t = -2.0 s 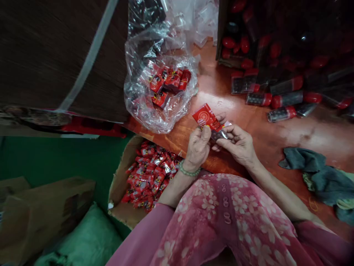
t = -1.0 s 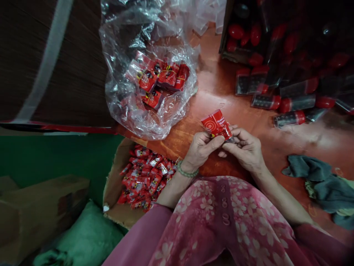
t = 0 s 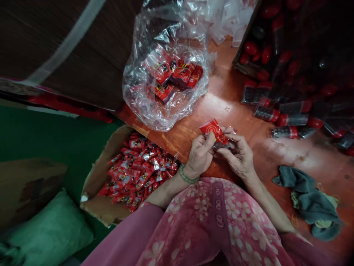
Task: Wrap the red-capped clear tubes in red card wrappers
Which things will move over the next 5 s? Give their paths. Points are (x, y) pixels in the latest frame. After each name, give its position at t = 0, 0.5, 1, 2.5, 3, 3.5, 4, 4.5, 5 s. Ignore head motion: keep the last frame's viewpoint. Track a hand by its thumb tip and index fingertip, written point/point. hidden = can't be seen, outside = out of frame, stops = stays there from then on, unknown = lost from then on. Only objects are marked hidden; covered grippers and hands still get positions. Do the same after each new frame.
red-capped clear tube: (217, 138) (223, 137) (171, 153) hidden hidden hidden hidden hidden hidden
red card wrapper: (213, 132) (221, 133) (171, 155) hidden hidden hidden hidden hidden hidden
red-capped clear tube: (263, 93) (263, 93) (263, 93) (263, 93) (263, 93) (254, 89) (259, 121) (251, 140) (243, 143)
red card wrapper: hidden hidden hidden (225, 133) (225, 133) (227, 134) (225, 135) (221, 142) (221, 146)
left hand: (216, 132)/(227, 132) (225, 138)/(234, 135) (179, 157)/(183, 152) (222, 142)/(228, 137) (230, 143)/(228, 143) (225, 137)/(224, 141) (229, 139)/(225, 138) (230, 145)/(225, 143) (230, 150)/(229, 148)
right hand: (216, 152)/(223, 139) (218, 151)/(227, 144) (215, 161)/(216, 149) (264, 114)/(263, 109) (244, 117)/(249, 108) (243, 94)/(254, 93) (259, 130)/(256, 119) (254, 148)/(244, 140) (245, 149)/(235, 145)

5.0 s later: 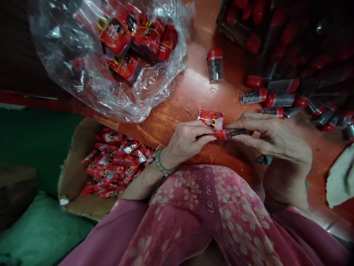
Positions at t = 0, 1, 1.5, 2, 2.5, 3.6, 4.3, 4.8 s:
red-capped clear tube: (230, 134) (236, 130) (216, 122) (204, 117) (202, 116) (190, 144) (190, 136) (150, 151)
red card wrapper: (207, 135) (206, 124) (190, 108) (183, 105) (187, 101) (181, 116) (196, 122) (165, 143)
left hand: (216, 138)/(215, 136) (212, 135)/(209, 116) (201, 118)/(201, 124) (202, 115)/(203, 113) (203, 115)/(206, 108) (190, 119)/(201, 115) (207, 129)/(213, 134) (175, 146)/(181, 146)
right hand: (232, 138)/(221, 133) (229, 130)/(224, 121) (214, 130)/(207, 117) (205, 130)/(202, 120) (201, 132)/(200, 123) (196, 142)/(198, 127) (195, 144)/(215, 133) (200, 150)/(203, 136)

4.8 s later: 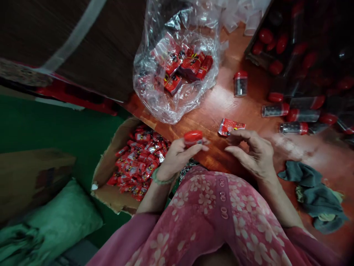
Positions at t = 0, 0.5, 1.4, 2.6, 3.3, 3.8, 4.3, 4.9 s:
red-capped clear tube: (275, 110) (275, 110) (275, 110) (274, 130) (271, 134) (252, 132) (266, 132) (254, 145)
red card wrapper: hidden (233, 127) (233, 127) (233, 127) (234, 129) (236, 130) (239, 128) (233, 140)
gray-green rag: (315, 195) (308, 183) (328, 199) (325, 183) stops
left hand: (202, 144)/(206, 146) (181, 152)/(178, 133) (287, 168)/(289, 170) (235, 137)/(235, 131) (235, 130)/(227, 135) (241, 131)/(230, 132) (241, 130)/(234, 130) (243, 147)/(238, 142)
right hand: (223, 150)/(227, 138) (309, 189)/(321, 183) (317, 176)/(313, 174) (278, 135)/(277, 121) (267, 140)/(266, 133) (252, 137)/(247, 131) (262, 138)/(262, 131) (254, 153)/(248, 142)

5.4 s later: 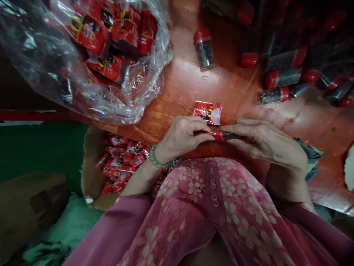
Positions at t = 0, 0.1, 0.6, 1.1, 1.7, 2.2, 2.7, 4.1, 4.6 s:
red-capped clear tube: (226, 136) (225, 136) (225, 130) (214, 120) (210, 116) (206, 111) (203, 112) (194, 113) hidden
red card wrapper: (206, 134) (206, 134) (202, 131) (188, 111) (182, 101) (179, 94) (181, 93) (186, 110) hidden
left hand: (218, 139)/(213, 136) (216, 139)/(211, 138) (212, 135)/(214, 128) (206, 119)/(208, 128) (201, 112)/(207, 106) (199, 104)/(208, 100) (197, 103)/(209, 103) (194, 118)/(212, 118) (119, 169)/(100, 160)
right hand: (229, 140)/(216, 133) (228, 141)/(213, 134) (220, 136)/(214, 125) (215, 127)/(211, 112) (208, 123)/(209, 112) (201, 117)/(202, 108) (199, 119)/(199, 116) (193, 131)/(205, 123) (217, 125)/(213, 112)

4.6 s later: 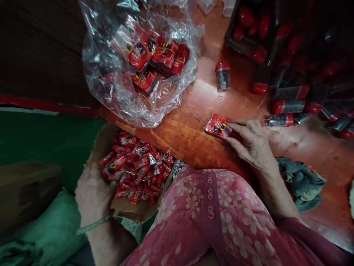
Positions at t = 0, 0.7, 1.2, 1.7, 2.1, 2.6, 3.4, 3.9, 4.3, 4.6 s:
red-capped clear tube: (223, 75) (223, 75) (225, 75) (257, 122) (243, 138) (253, 137) (248, 144) (237, 144) (236, 141) (240, 135)
red card wrapper: (218, 126) (225, 123) (220, 123) (221, 125) (217, 134) (221, 134) (219, 142) (217, 143) (216, 140) (221, 134)
small stack of red card wrappers: (218, 126) (226, 123) (222, 122) stops
left hand: (126, 168)/(111, 157) (220, 133)/(223, 129) (225, 131)/(221, 132) (227, 132)/(223, 130) (228, 140)/(224, 137) (229, 142)/(225, 137) (226, 148)/(223, 144) (228, 150)/(225, 146) (227, 142)/(225, 144) (218, 130)/(221, 126)
right hand: (227, 138)/(225, 126) (225, 132)/(224, 135) (214, 82)/(225, 73) (252, 129)/(254, 116) (243, 144)/(235, 134) (252, 144)/(244, 132) (249, 147)/(236, 142) (236, 146)/(223, 141) (232, 144)/(221, 137) (235, 138)/(229, 129)

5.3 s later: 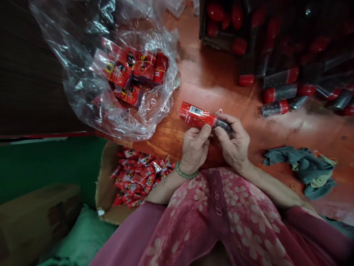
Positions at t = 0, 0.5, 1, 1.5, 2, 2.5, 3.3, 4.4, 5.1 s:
red-capped clear tube: (219, 125) (215, 124) (211, 124) (208, 118) (205, 116) (208, 112) (208, 119) hidden hidden
red card wrapper: (197, 116) (192, 110) (187, 112) (192, 105) (190, 103) (200, 106) (206, 117) hidden hidden
left hand: (210, 125)/(211, 129) (211, 118)/(214, 122) (203, 115)/(207, 114) (198, 110)/(213, 110) (199, 109)/(211, 108) (210, 113)/(216, 117) (208, 117)/(222, 117) (203, 149)/(204, 130) (215, 128)/(214, 128)
right hand: (216, 127)/(215, 117) (216, 130)/(215, 122) (210, 135)/(213, 125) (211, 126)/(215, 118) (208, 123)/(214, 118) (209, 123)/(217, 118) (215, 129)/(220, 123) (221, 132)/(214, 128) (241, 97)/(233, 97)

